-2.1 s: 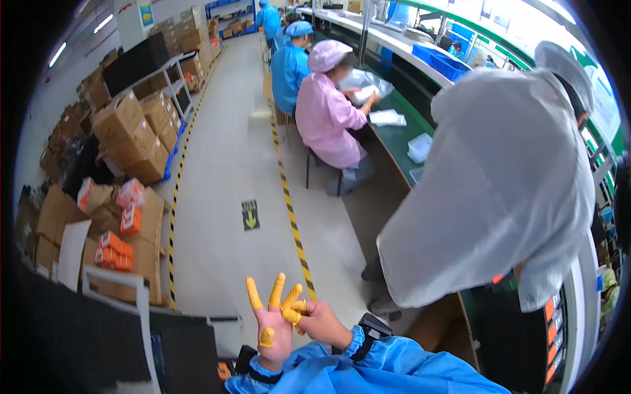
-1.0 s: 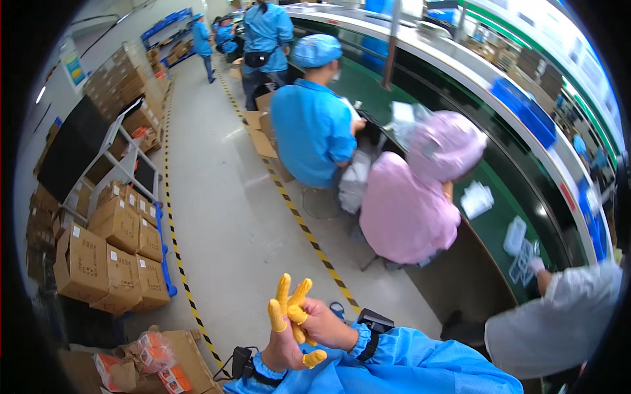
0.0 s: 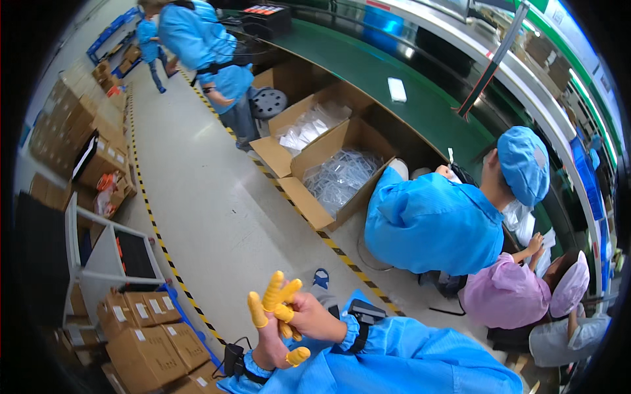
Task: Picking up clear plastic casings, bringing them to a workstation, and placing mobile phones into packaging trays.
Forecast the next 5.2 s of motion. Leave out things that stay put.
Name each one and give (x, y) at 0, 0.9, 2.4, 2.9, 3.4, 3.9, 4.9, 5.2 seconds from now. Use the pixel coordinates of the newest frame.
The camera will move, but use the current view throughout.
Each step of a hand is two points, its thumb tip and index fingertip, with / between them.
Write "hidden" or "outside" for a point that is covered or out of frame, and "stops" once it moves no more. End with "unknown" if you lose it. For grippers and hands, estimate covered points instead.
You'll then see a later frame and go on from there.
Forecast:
left hand: (312, 356)/(247, 292) (284, 128)/(286, 118) (317, 188)/(316, 198) (315, 187)/(313, 194) (322, 187)/(311, 186) (326, 187)/(318, 179) (334, 182)/(330, 176) (334, 178)/(330, 175)
right hand: (273, 311)/(266, 310) (283, 148)/(281, 148) (364, 180)/(376, 185) (356, 189)/(361, 193) (355, 189)/(372, 197) (360, 188)/(365, 195) (363, 188)/(354, 194) (363, 184)/(354, 190)

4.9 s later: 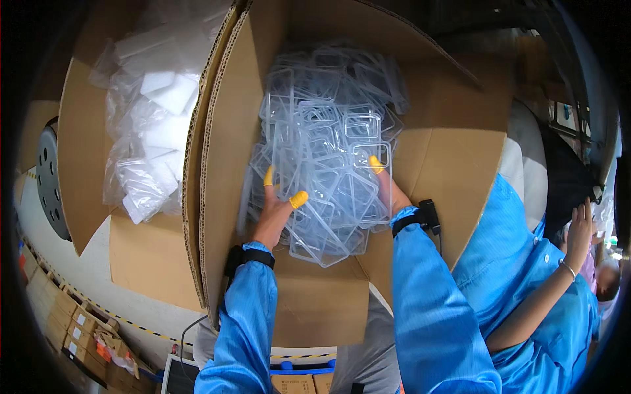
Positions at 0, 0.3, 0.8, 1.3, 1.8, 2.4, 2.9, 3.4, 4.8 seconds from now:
bunch of clear plastic phone cases: (325, 177) (329, 181) (353, 214) (417, 302) outside outside outside outside outside
left hand: (305, 194)/(278, 166) (304, 196)/(278, 167) (323, 252)/(287, 188) (381, 370)/(306, 240) unknown
right hand: (370, 156)/(351, 166) (374, 160)/(350, 167) (411, 206)/(376, 203) (475, 282)/(429, 262) (518, 352)/(497, 366) unknown

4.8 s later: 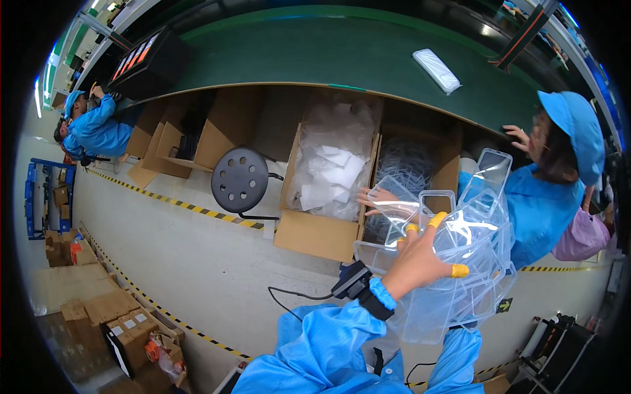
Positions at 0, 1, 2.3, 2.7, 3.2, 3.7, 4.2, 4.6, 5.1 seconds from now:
bunch of clear plastic phone cases: (449, 251) (438, 351) (497, 387) (517, 380) (551, 355) (582, 323) (597, 300) (606, 289) hidden
left hand: (461, 273)/(438, 213) (438, 370)/(441, 315) outside/(515, 359) (519, 385)/(533, 358) (554, 358)/(562, 334) (583, 325)/(588, 306) (599, 301)/(601, 287) unknown

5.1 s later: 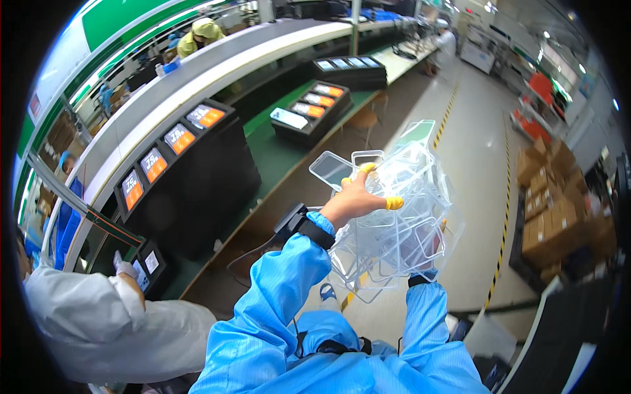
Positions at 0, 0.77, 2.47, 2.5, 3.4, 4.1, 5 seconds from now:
bunch of clear plastic phone cases: (392, 217) (294, 52) (231, 65) (231, 65) (231, 65) (231, 65) (241, 84)
single clear plastic phone case: hidden hidden (294, 59) (294, 59) (294, 103) (262, 42) (263, 47)
left hand: (400, 204)/(369, 168) (293, 30)/(268, 31) (250, 69)/(238, 58) (253, 71)/(242, 59) (271, 122)/(264, 119) (220, 74)/(213, 71) (210, 68)/(204, 71)
right hand: (444, 222)/(415, 210) (323, 47)/(306, 49) (255, 44)/(260, 50) (256, 46)/(263, 51) (303, 113)/(299, 111) (271, 50)/(262, 40) (280, 55)/(271, 50)

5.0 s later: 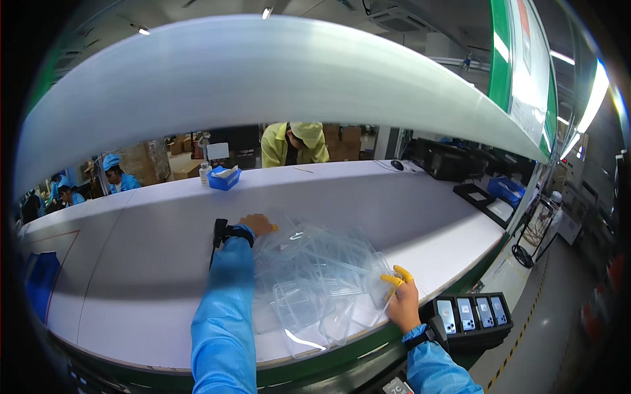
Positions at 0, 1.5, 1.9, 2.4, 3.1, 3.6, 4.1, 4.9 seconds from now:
bunch of clear plastic phone cases: (314, 276) (320, 289) stops
single clear plastic phone case: (373, 295) (421, 296) (426, 346) (396, 371) outside outside outside outside
light blue phone with 7C WAVE screen film: outside outside outside outside outside outside outside (357, 393)
left hand: (275, 228)/(265, 223) outside outside unknown
right hand: (395, 294)/(383, 278) (399, 282)/(394, 275) (406, 332)/(404, 334) (379, 363)/(376, 365) (387, 390)/(384, 393) outside outside outside/(367, 393)

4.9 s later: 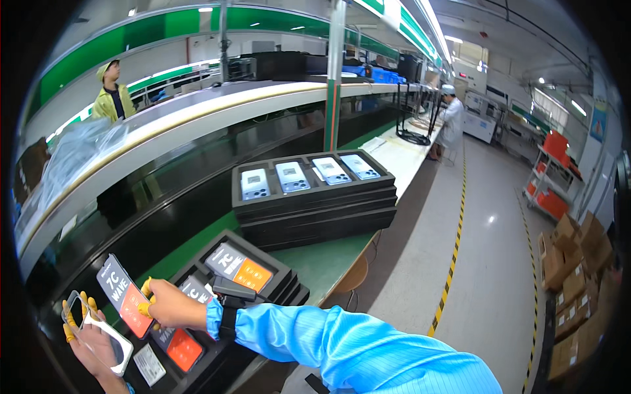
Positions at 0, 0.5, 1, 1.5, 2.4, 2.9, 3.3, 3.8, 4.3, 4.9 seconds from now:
single clear plastic phone case: (97, 333) (139, 310) (150, 308) (149, 312) (145, 257) (146, 347) (150, 371) (136, 359) (121, 345) (112, 329)
light blue phone with 7C WAVE screen film: (125, 295) (142, 305) (146, 307) (145, 310) (143, 258) (146, 348) (150, 371) (136, 359) (121, 345) (112, 329)
short stack of black foam phone trays: (202, 313) (202, 313) (202, 313) (202, 313) (202, 313) (202, 313) (194, 324) (187, 318) (171, 313) (154, 292)
left hand: (70, 326)/(65, 299) (94, 293)/(100, 265) (97, 297)/(109, 266) (99, 302)/(106, 270) (153, 301)/(144, 284) (130, 385)/(117, 371) outside/(143, 393) outside/(134, 388) (117, 386)/(119, 373) (109, 371)/(110, 360)
right hand: (145, 308)/(146, 301) (174, 308)/(160, 287) (180, 317)/(170, 298) (175, 321)/(168, 304) (168, 285)/(162, 277) (146, 360)/(161, 364) (188, 325)/(187, 310) (273, 279)/(269, 262) (256, 280)/(257, 256) (237, 249)/(233, 246)

